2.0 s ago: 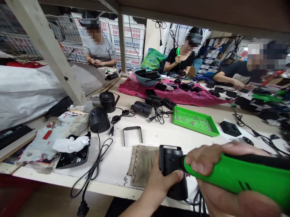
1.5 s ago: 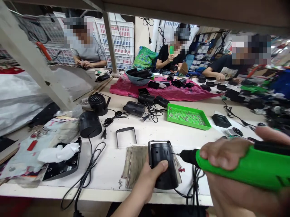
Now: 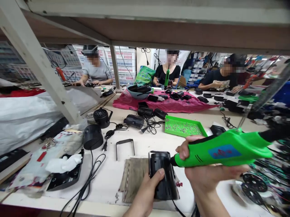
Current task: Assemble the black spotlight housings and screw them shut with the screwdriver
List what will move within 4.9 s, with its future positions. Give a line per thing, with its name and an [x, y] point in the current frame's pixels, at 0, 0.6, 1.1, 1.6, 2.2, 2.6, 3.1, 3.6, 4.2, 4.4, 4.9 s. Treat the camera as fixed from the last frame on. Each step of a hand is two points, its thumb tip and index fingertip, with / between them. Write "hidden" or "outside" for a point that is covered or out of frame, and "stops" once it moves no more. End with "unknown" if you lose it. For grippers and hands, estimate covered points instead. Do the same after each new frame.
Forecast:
green electric screwdriver: [220, 151] [235, 138] [207, 126] [155, 115] [155, 115] [155, 115] [200, 123] [194, 137] [231, 163] [228, 161] [231, 167]
black spotlight housing with cord: [163, 175] [161, 189] [148, 180] [150, 181] [152, 180] [154, 186] [153, 180] [153, 181] [156, 181] stops
left hand: [163, 168]/[162, 164] [161, 186]/[164, 180] [139, 174]/[152, 169] [145, 176]/[149, 169] [151, 177]/[149, 163] [151, 183]/[152, 167] [151, 174]/[151, 165] [151, 173]/[151, 165] [156, 174]/[153, 165] [157, 176]/[152, 165] [156, 176]/[151, 163]
right hand: [253, 171]/[189, 142] [262, 150]/[220, 132] [216, 136]/[211, 128] [167, 166]/[163, 169] [162, 164]/[162, 166] [162, 168]/[161, 163] [186, 132]/[193, 126] [192, 148]/[182, 137] [195, 161]/[191, 149] [199, 160]/[195, 150] [201, 165]/[196, 152]

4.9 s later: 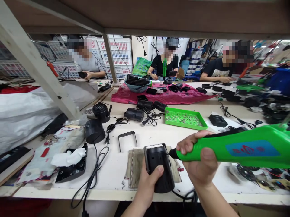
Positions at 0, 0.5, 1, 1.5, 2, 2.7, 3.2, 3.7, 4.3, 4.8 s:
green electric screwdriver: [233, 148] [232, 148] [233, 150] [253, 157] [239, 146] [187, 149] [224, 156] [149, 104] stops
black spotlight housing with cord: [159, 169] [159, 169] [155, 168] [154, 167] [160, 169] [159, 170] [156, 165] [161, 170] [170, 167] [175, 166]
left hand: [160, 163]/[154, 152] [160, 162]/[155, 153] [153, 160]/[149, 152] [153, 161]/[148, 153] [161, 164]/[154, 152] [161, 164]/[155, 152] [153, 160]/[155, 155] [162, 167]/[155, 154] [180, 182]/[162, 150] [184, 182]/[166, 149]
right hand: [205, 147]/[200, 137] [201, 147]/[197, 137] [212, 150]/[201, 128] [221, 155]/[211, 131] [214, 151]/[203, 138] [200, 149]/[195, 137] [246, 165]/[227, 135] [218, 141]/[224, 130] [182, 157]/[165, 153] [199, 158]/[181, 158]

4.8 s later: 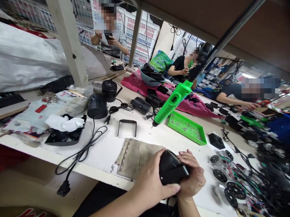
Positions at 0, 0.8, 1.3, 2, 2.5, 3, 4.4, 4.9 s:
black spotlight housing with cord: [173, 169] [154, 167] [153, 162] [147, 169] [149, 170] [153, 168] [159, 163] [163, 163]
left hand: [176, 186]/[166, 149] [147, 161]/[154, 148] [133, 151]/[144, 138] [147, 135]/[145, 153] [143, 186]/[148, 146] [149, 181]/[148, 149] [161, 165]/[151, 151] [166, 164]/[156, 153]
right hand: [202, 171]/[181, 164] [180, 149]/[166, 139] [158, 181]/[157, 150] [158, 188]/[149, 155] [160, 188]/[155, 151] [170, 169]/[166, 145] outside/[258, 156] outside/[246, 158]

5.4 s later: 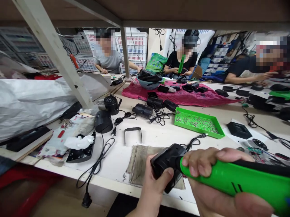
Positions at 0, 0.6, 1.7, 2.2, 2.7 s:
green electric screwdriver: [240, 180] [198, 134] [240, 184] hidden hidden
left hand: [171, 167]/[162, 158] [164, 160]/[161, 155] [170, 169]/[163, 160] [163, 169]/[159, 157] [160, 174]/[158, 158]
right hand: [273, 202]/[224, 157] [241, 163]/[180, 124] outside/[200, 163] unknown

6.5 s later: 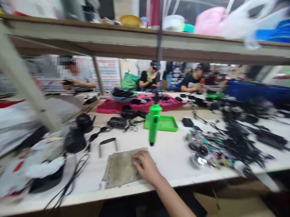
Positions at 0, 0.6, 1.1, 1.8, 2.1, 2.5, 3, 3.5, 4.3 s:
green electric screwdriver: [154, 124] [154, 124] [154, 124] [154, 124] [154, 124] [154, 124] [115, 124] [166, 124] [182, 140]
black spotlight housing with cord: [117, 123] [117, 123] [117, 123] [124, 108] [112, 122] [105, 139] [95, 165] [122, 159] [130, 162]
black U-shaped metal bracket: [108, 144] [108, 144] [108, 144] [95, 145] [98, 144] stops
right hand: [135, 162]/[132, 158] [136, 164]/[132, 160] [125, 143]/[117, 139] [123, 108]/[123, 109] unknown

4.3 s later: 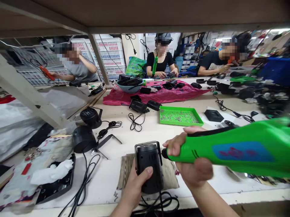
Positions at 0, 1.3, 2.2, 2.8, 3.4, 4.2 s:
green electric screwdriver: [231, 149] [191, 144] [178, 152] hidden hidden hidden
black spotlight housing with cord: [149, 169] [151, 166] [152, 167] [154, 169] [147, 164] [147, 155]
left hand: [151, 164]/[147, 154] [151, 161]/[147, 153] [151, 165]/[149, 151] [154, 165]/[149, 149] [150, 163]/[148, 152] [146, 156]/[146, 150]
right hand: [208, 161]/[190, 132] [207, 155]/[188, 129] [225, 169]/[182, 126] [163, 176]/[160, 137] [147, 172]/[149, 142] unknown

